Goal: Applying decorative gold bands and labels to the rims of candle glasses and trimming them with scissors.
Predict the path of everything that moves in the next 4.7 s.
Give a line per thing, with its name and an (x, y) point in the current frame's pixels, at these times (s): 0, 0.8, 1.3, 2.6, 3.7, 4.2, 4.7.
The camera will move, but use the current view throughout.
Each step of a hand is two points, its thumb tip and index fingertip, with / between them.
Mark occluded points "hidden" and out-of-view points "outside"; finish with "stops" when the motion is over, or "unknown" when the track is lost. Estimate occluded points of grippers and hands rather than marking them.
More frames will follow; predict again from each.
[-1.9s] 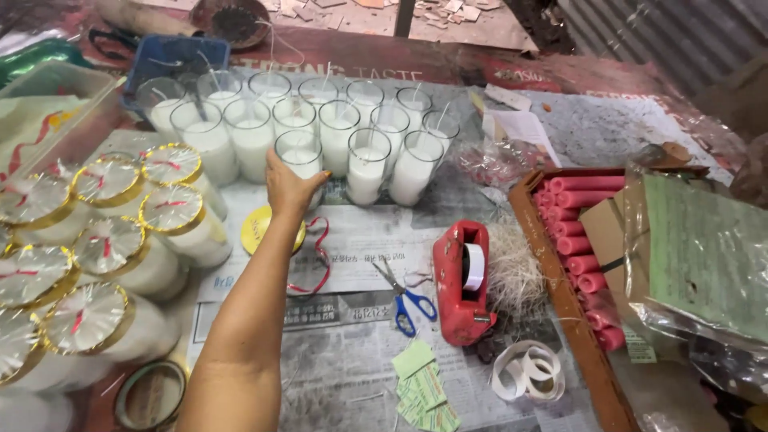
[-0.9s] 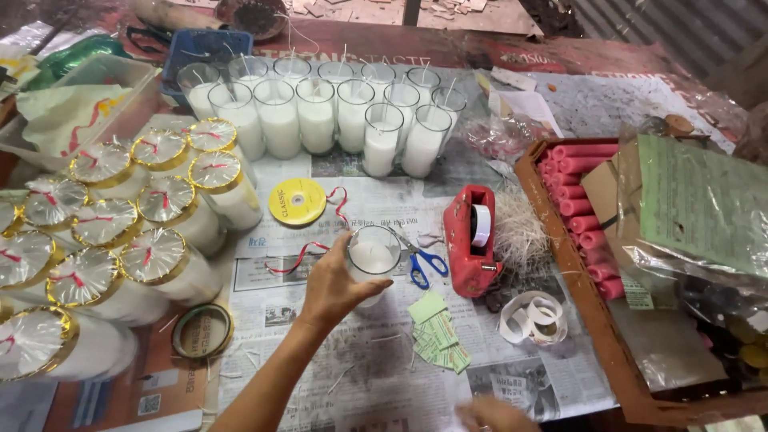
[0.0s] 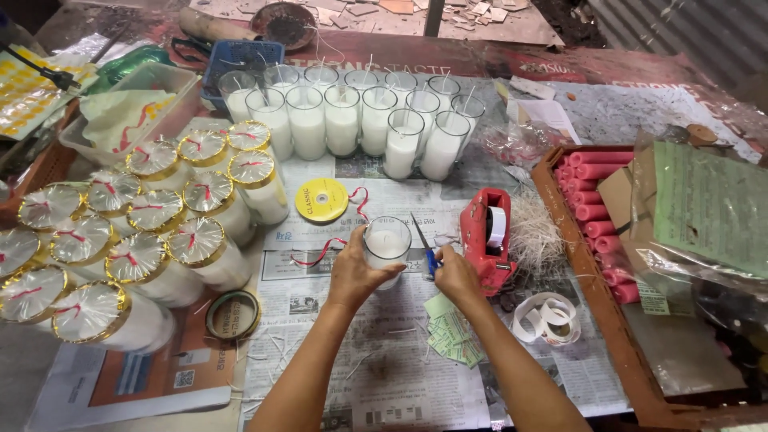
white candle in clear glass: (386, 248) (387, 256) (390, 264) stops
blue-handled scissors: (428, 252) (441, 289) (454, 284) (430, 263) (463, 263) (446, 249) (451, 258)
left hand: (403, 268)/(370, 227) (403, 276)/(372, 230) (387, 264)/(372, 221) (394, 238)/(392, 236) (381, 254)/(372, 254) unknown
right hand: (441, 270)/(437, 261) (435, 300)/(432, 285) (452, 309)/(458, 280) (432, 282)/(430, 257) (454, 277)/(460, 261) (451, 265)/(444, 269) (443, 287)/(439, 280)

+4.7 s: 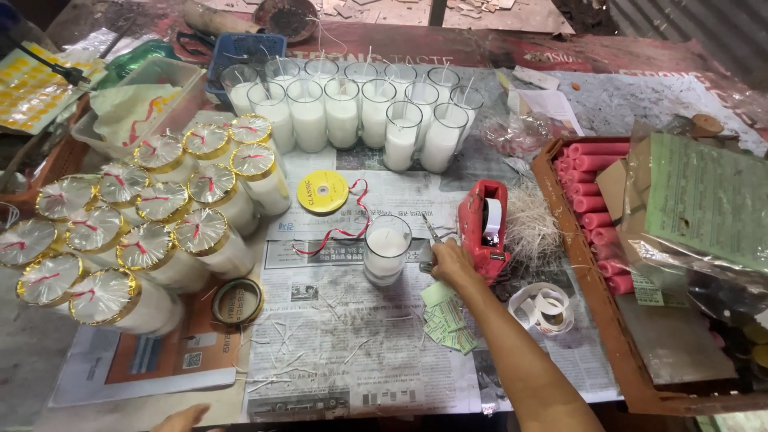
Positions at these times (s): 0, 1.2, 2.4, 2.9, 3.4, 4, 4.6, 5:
white candle in clear glass: (386, 250) (376, 276) (388, 293) (376, 271) (394, 266) stops
small metal blade: hidden hidden hidden (447, 226) (430, 249) hidden hidden hidden
left hand: (227, 427)/(210, 407) (351, 253)/(378, 246) (371, 259)/(387, 252) (394, 291)/(370, 242) (394, 293)/(386, 241) stops
right hand: (439, 272)/(435, 265) (403, 266)/(398, 266) (404, 265)/(398, 269) (450, 233)/(449, 229) (432, 254)/(430, 250) (428, 247)/(430, 257) (430, 252)/(431, 261) (428, 254)/(427, 263)

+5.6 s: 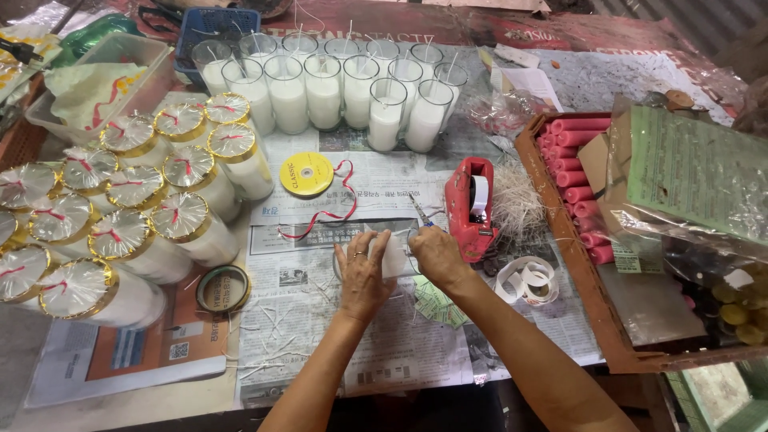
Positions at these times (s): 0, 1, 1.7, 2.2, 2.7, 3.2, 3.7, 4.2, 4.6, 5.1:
white candle in clear glass: (389, 256) (389, 256) (386, 255) (389, 257) (389, 258) (389, 259) (388, 258) (391, 264) (387, 265) (282, 314)
small metal blade: hidden hidden hidden hidden hidden (419, 258) (415, 263) (411, 268) (436, 285) hidden
left hand: (388, 281)/(387, 230) (387, 282)/(389, 231) (387, 281)/(385, 231) (387, 282)/(390, 232) (388, 284)/(390, 233) (388, 285)/(393, 234) (389, 284)/(391, 234) (390, 286)/(396, 239) (377, 285)/(390, 240) (247, 301)/(308, 290)
right hand: (420, 248)/(419, 255) (422, 253)/(421, 259) (420, 246)/(422, 254) (423, 255)/(424, 261) (423, 246)/(426, 252) (425, 261)/(428, 261) (422, 253)/(424, 256) (419, 272)/(420, 270) (446, 286)/(442, 285) (414, 311)/(412, 316)

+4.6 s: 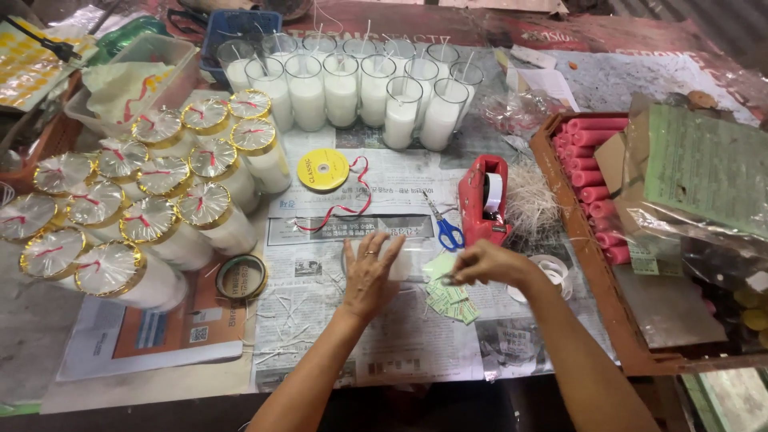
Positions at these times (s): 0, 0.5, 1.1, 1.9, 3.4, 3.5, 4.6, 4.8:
white candle in clear glass: (400, 259) (298, 302) (340, 255) (383, 222) (383, 222) (383, 222) (395, 229) (402, 237)
small green paper label: hidden hidden hidden hidden (410, 261) (411, 271) (468, 301) (430, 277)
left hand: (389, 279)/(403, 234) (264, 288)/(323, 280) (361, 266)/(325, 232) (382, 290)/(364, 253) (413, 267)/(413, 265) (406, 278)/(406, 277) (397, 244)/(393, 225) (392, 242)/(411, 237)
right hand: (458, 281)/(454, 280) (426, 304)/(424, 309) (430, 335)/(427, 330) (486, 276)/(487, 264) (417, 279)/(410, 272) (420, 283)/(416, 265) (485, 299)/(480, 301) (450, 276)/(449, 282)

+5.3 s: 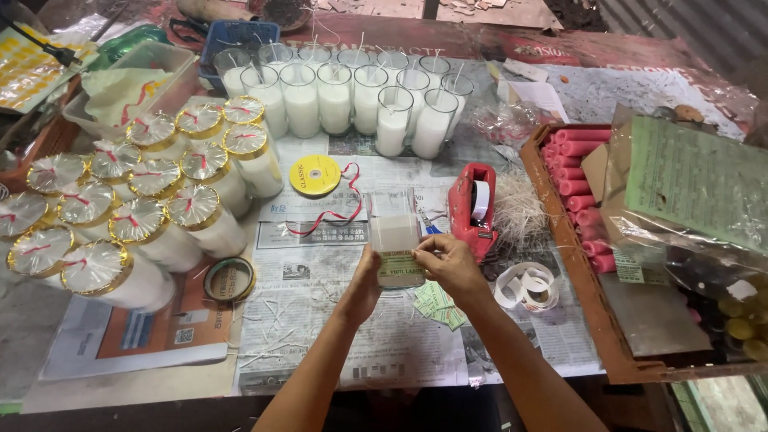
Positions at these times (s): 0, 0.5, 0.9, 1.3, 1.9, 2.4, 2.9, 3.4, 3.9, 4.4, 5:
white candle in clear glass: (395, 236) (394, 238) (382, 234) (378, 238) (380, 237) (382, 235) (385, 238) (389, 243) (389, 247) (381, 234) (367, 246)
small green paper label: (400, 263) (395, 261) (384, 255) (380, 258) (382, 257) (385, 254) (383, 260) (392, 261) (384, 268) (394, 257) (386, 255)
left hand: (378, 245)/(394, 232) (403, 259)/(390, 238) (391, 253)/(379, 236) (388, 253)/(374, 234) (392, 255)/(378, 235) (394, 255)/(376, 235) (388, 257)/(381, 236) (401, 263)/(380, 242) (387, 263)/(390, 250) (389, 250)/(379, 237) (376, 261)/(368, 249)
right hand: (412, 254)/(414, 254) (431, 246)/(431, 240) (490, 234)/(490, 231) (495, 237)/(495, 234) (444, 246)/(443, 246) (408, 247)/(413, 256) (409, 258)/(424, 256) (413, 261)/(421, 265) (406, 268)/(423, 257) (389, 277)/(411, 238) (470, 237)/(471, 227)

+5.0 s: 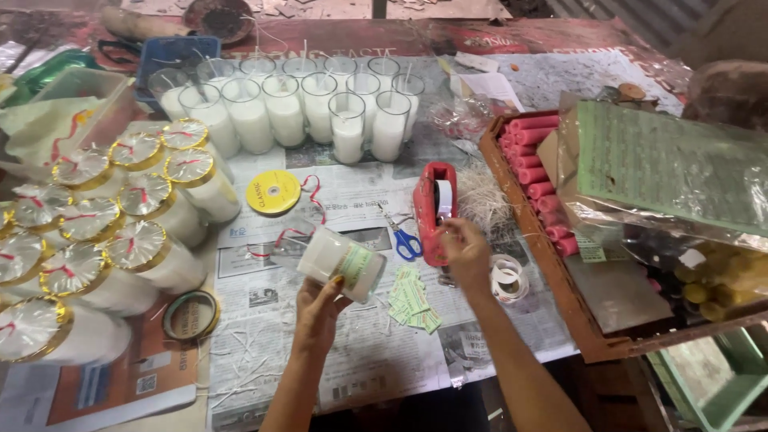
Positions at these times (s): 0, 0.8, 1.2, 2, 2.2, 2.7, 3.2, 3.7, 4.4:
white candle in clear glass: (332, 260) (337, 257) (335, 259) (315, 260) (315, 258) (316, 261) (312, 260) (319, 248) (344, 245)
left hand: (342, 275)/(334, 262) (351, 270)/(338, 261) (352, 271)/(334, 259) (355, 285)/(299, 254) (353, 279)/(300, 251) (351, 283)/(295, 260) (354, 282)/(289, 258) (346, 262)/(306, 239) (340, 282)/(314, 268)
right hand: (435, 236)/(436, 227) (454, 243)/(453, 245) (419, 262)/(420, 260) (359, 265)/(365, 282) (351, 270)/(362, 289) (365, 269)/(366, 271) (357, 267)/(355, 289) (338, 303)/(343, 299) (530, 293)/(526, 288)

